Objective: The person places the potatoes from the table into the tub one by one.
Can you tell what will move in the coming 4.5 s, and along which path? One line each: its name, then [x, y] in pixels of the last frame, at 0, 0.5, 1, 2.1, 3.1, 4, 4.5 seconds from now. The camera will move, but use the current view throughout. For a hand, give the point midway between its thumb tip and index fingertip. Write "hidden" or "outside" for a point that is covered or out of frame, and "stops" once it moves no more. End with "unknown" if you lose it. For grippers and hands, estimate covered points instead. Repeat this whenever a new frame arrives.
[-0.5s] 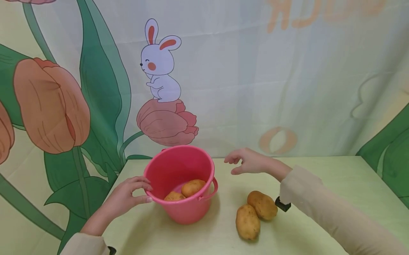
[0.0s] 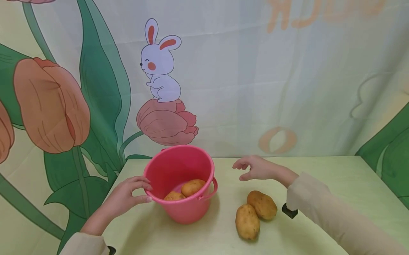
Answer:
right hand: [233, 170] [239, 173] [244, 177] [251, 189] [257, 194] [258, 197] [258, 199]

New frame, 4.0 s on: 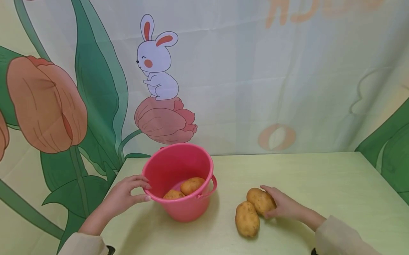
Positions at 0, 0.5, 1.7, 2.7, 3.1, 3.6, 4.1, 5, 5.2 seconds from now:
smooth oval potato: [261, 202] [261, 202] [264, 193] [265, 177] [265, 176] [263, 174] [261, 170] [256, 164] [253, 164]
right hand: [258, 194] [258, 196] [261, 189] [264, 174] [263, 172] [261, 171] [260, 167] [255, 160] [252, 160]

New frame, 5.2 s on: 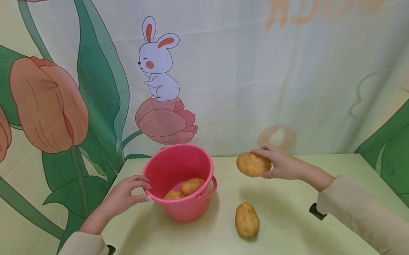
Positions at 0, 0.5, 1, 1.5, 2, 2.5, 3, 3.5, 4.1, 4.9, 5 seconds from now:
smooth oval potato: [254, 164] [247, 162] [239, 160] [231, 160] [223, 160] [208, 165] [201, 166] [195, 168] [188, 169] [181, 174] [180, 175]
right hand: [253, 161] [247, 158] [240, 156] [232, 156] [224, 157] [211, 161] [204, 163] [198, 164] [191, 165] [184, 171] [184, 171]

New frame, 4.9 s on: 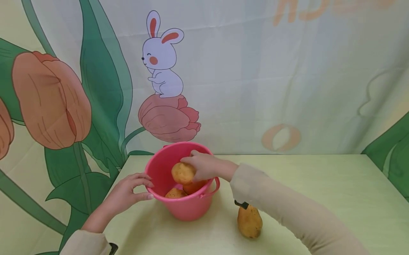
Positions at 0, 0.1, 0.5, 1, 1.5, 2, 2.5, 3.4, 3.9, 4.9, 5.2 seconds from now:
smooth oval potato: [184, 173] [183, 173] [178, 175] [174, 175] [170, 177] [168, 178] [172, 176] [178, 177] stops
right hand: [187, 169] [187, 169] [182, 173] [179, 172] [176, 175] [173, 177] [173, 176] [180, 172] [184, 169] [201, 170] [205, 170]

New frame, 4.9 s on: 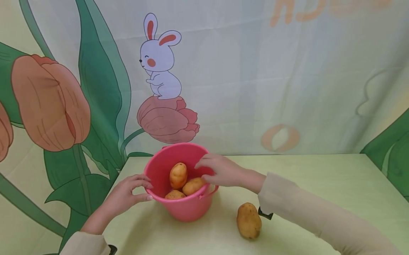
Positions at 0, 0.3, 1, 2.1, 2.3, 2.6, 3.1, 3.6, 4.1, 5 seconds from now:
right hand: [199, 170] [204, 171] [213, 174] [228, 188] [230, 192] [233, 195] [238, 200] [241, 203] [243, 204] [243, 207]

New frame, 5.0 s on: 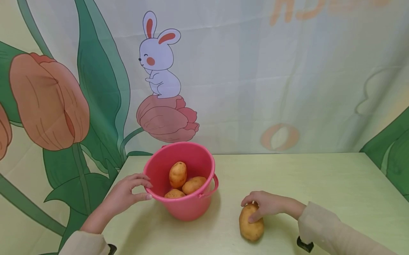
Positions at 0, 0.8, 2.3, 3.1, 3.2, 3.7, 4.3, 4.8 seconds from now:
large speckled potato: [251, 222] [252, 225] [247, 207] [245, 195] [244, 193] [243, 186] [240, 179] [237, 176]
right hand: [242, 206] [244, 209] [241, 194] [239, 183] [239, 182] [239, 175] [237, 169] [234, 165]

